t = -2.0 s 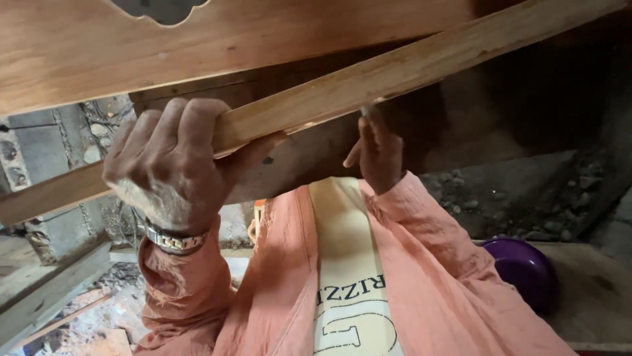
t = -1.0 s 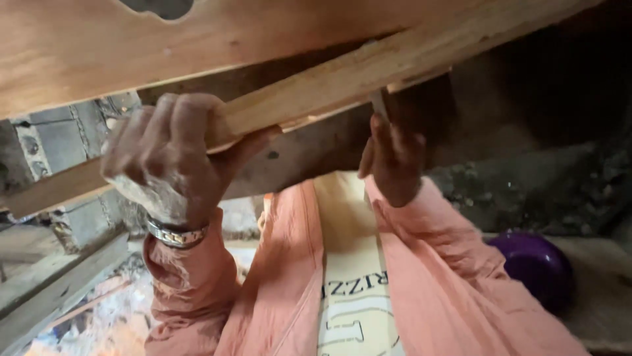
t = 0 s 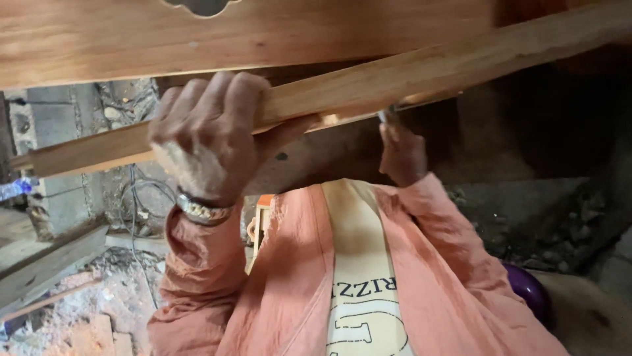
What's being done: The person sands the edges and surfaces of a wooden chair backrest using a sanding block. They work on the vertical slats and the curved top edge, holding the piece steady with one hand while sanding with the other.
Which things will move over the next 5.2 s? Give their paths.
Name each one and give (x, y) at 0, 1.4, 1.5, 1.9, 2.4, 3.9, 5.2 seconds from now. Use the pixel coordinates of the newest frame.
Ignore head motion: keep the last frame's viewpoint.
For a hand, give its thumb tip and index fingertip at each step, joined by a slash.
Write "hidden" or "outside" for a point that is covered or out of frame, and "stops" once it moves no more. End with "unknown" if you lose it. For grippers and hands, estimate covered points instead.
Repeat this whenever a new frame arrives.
wooden chair backrest: (351, 93) (289, 102) (294, 98) (310, 87) (317, 99) (338, 93) (343, 92)
small gray sanding block: (387, 116) (402, 107) (397, 112) (390, 108) (395, 118) stops
left hand: (319, 122)/(256, 103) (299, 104)/(232, 100) (299, 106)/(234, 102) (310, 106)/(237, 89) (304, 116)/(245, 101) (333, 115)/(262, 100) (341, 121)/(270, 98)
right hand: (384, 129)/(381, 113) (396, 121)/(396, 121) (386, 129)/(392, 113) (388, 125)/(394, 96) (405, 141)/(405, 122) (395, 132)/(389, 106) (390, 129)/(388, 109)

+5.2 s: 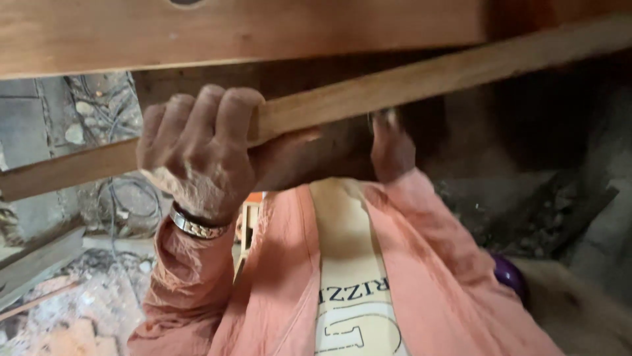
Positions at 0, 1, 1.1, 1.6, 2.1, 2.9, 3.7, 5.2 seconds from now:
wooden chair backrest: (326, 104) (340, 100) (339, 101) (338, 105) (341, 98) (329, 107) (318, 91) (396, 118)
small gray sanding block: (380, 117) (376, 111) (375, 111) (377, 114) (386, 104) (386, 100) (335, 134) (338, 126)
left hand: (324, 135)/(249, 111) (321, 130)/(252, 118) (320, 129)/(250, 118) (312, 133)/(248, 121) (316, 130)/(249, 113) (315, 124)/(249, 117) (275, 117)/(220, 94) (353, 150)/(300, 127)
right hand: (375, 130)/(372, 111) (372, 120)/(370, 109) (371, 124)/(366, 116) (369, 123)/(369, 114) (373, 121)/(376, 114) (374, 111)/(375, 113) (341, 165)/(344, 174) (334, 134)/(336, 120)

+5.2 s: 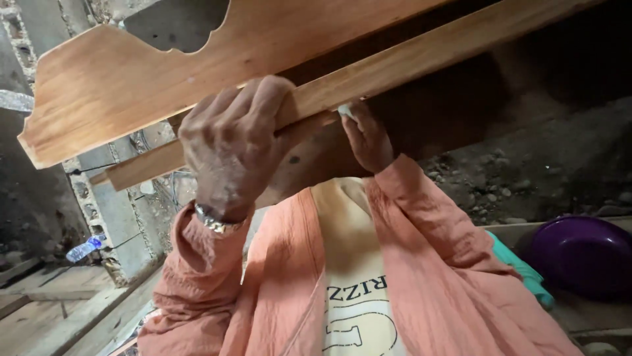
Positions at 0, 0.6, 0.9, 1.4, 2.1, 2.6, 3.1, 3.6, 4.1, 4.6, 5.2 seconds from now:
wooden chair backrest: (370, 75) (361, 55) (358, 46) (362, 45) (358, 33) (354, 43) (350, 48) (358, 55) (374, 45) (365, 38) (358, 56)
small gray sanding block: (348, 111) (364, 97) (381, 72) (372, 92) (377, 90) (381, 88) (379, 76) (377, 84) (379, 78) (379, 68) (391, 57)
left hand: (339, 117)/(285, 108) (356, 62)/(298, 70) (320, 63)/(293, 59) (369, 52)/(297, 53) (366, 52)/(296, 52) (362, 46)/(293, 41) (358, 45)/(290, 51) (363, 57)/(291, 57) (324, 43)/(293, 53) (365, 41)/(295, 42) (360, 44)/(294, 19)
right hand: (345, 119)/(345, 105) (362, 111)/(364, 104) (375, 102)/(373, 103) (365, 114)/(362, 91) (366, 104)/(365, 93) (376, 105)/(372, 80) (370, 97)/(369, 90) (370, 105)/(369, 86) (376, 86)/(374, 87) (379, 94)/(380, 108) (388, 91)/(373, 80)

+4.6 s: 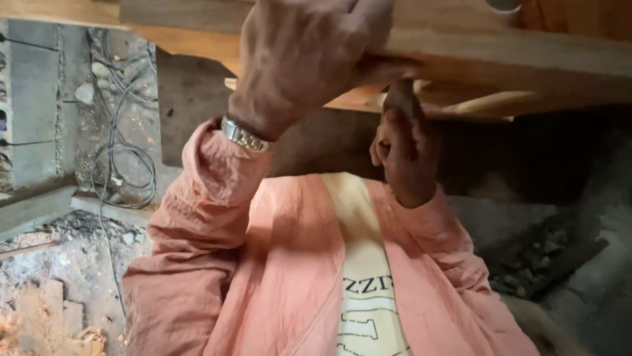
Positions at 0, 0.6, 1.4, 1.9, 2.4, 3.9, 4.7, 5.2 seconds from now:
wooden chair backrest: (425, 67) (406, 80) (410, 70) (411, 64) (407, 66) (412, 71) (404, 82) (402, 84)
small gray sanding block: (399, 97) (413, 93) (428, 103) (396, 91) (393, 97) (427, 93) (404, 112) (427, 107)
left hand: (422, 70)/(360, 36) (413, 69)/(367, 13) unknown
right hand: (388, 120)/(383, 132) (396, 121)/(388, 105) (422, 134)/(407, 107) (396, 98)/(393, 83) (409, 100)/(412, 76) (418, 104)/(429, 79) (396, 120)/(392, 124) (407, 125)/(408, 99)

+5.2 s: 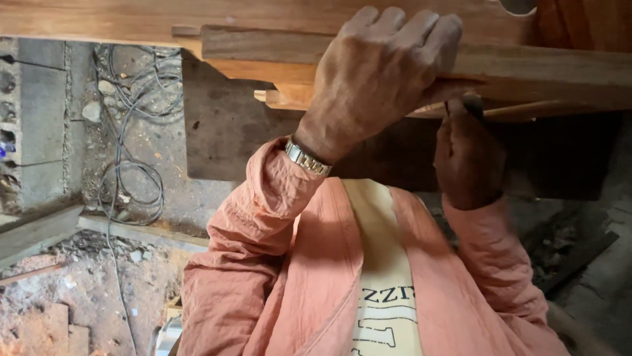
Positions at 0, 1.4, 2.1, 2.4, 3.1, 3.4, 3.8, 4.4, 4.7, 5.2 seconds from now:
wooden chair backrest: (479, 77) (469, 93) (468, 85) (479, 80) (487, 78) (486, 76) (478, 79) (458, 77) (413, 83) (391, 86)
small gray sanding block: (468, 104) (407, 129) (342, 113) (350, 114) (344, 120) (342, 113) (341, 115) (336, 124) (342, 130) (353, 140)
left hand: (475, 75)/(434, 47) (390, 90)/(314, 66) (393, 89)/(318, 64) (394, 88)/(329, 56) (396, 87)/(330, 60) (389, 88)/(327, 57) (394, 92)/(324, 69) (393, 85)/(323, 59) (384, 97)/(318, 57) (385, 80)/(321, 45)
right hand: (447, 122)/(448, 97) (403, 139)/(400, 159) (336, 115)/(334, 135) (336, 115)/(339, 146) (334, 130)/(327, 122) (339, 115)/(329, 124) (334, 122)/(329, 133) (330, 128)/(328, 133) (336, 154)/(342, 152) (352, 149)/(365, 160)

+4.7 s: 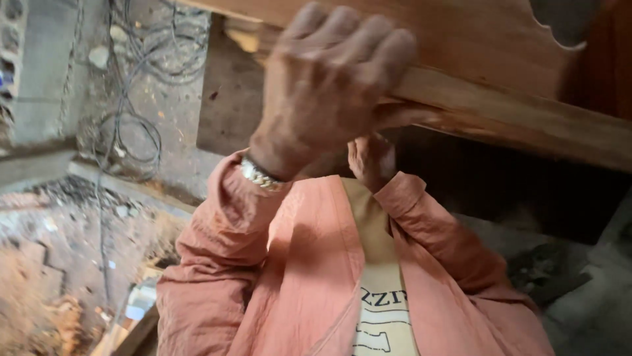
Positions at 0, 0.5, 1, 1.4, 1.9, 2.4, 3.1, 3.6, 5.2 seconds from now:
wooden chair backrest: (489, 114) (460, 110) (464, 108) (454, 93) (443, 93) (462, 98) (544, 114) (536, 99) (524, 106)
small gray sanding block: (367, 130) (376, 142) hidden hidden hidden hidden hidden hidden (359, 89)
left hand: (453, 121)/(388, 62) (455, 102)/(393, 49) (448, 114)/(381, 57) (456, 90)/(393, 31) (416, 54)/(388, 40) (447, 103)/(382, 49) (457, 113)/(389, 66) (469, 99)/(402, 62) (458, 100)/(394, 65)
right hand: (352, 151)/(359, 151) (373, 152)/(384, 165) (363, 130)/(365, 135) (345, 128)/(348, 128) (356, 133)/(359, 128) (329, 125)/(333, 114) (369, 160)/(354, 162) (352, 146)/(351, 161) (346, 146)/(348, 163)

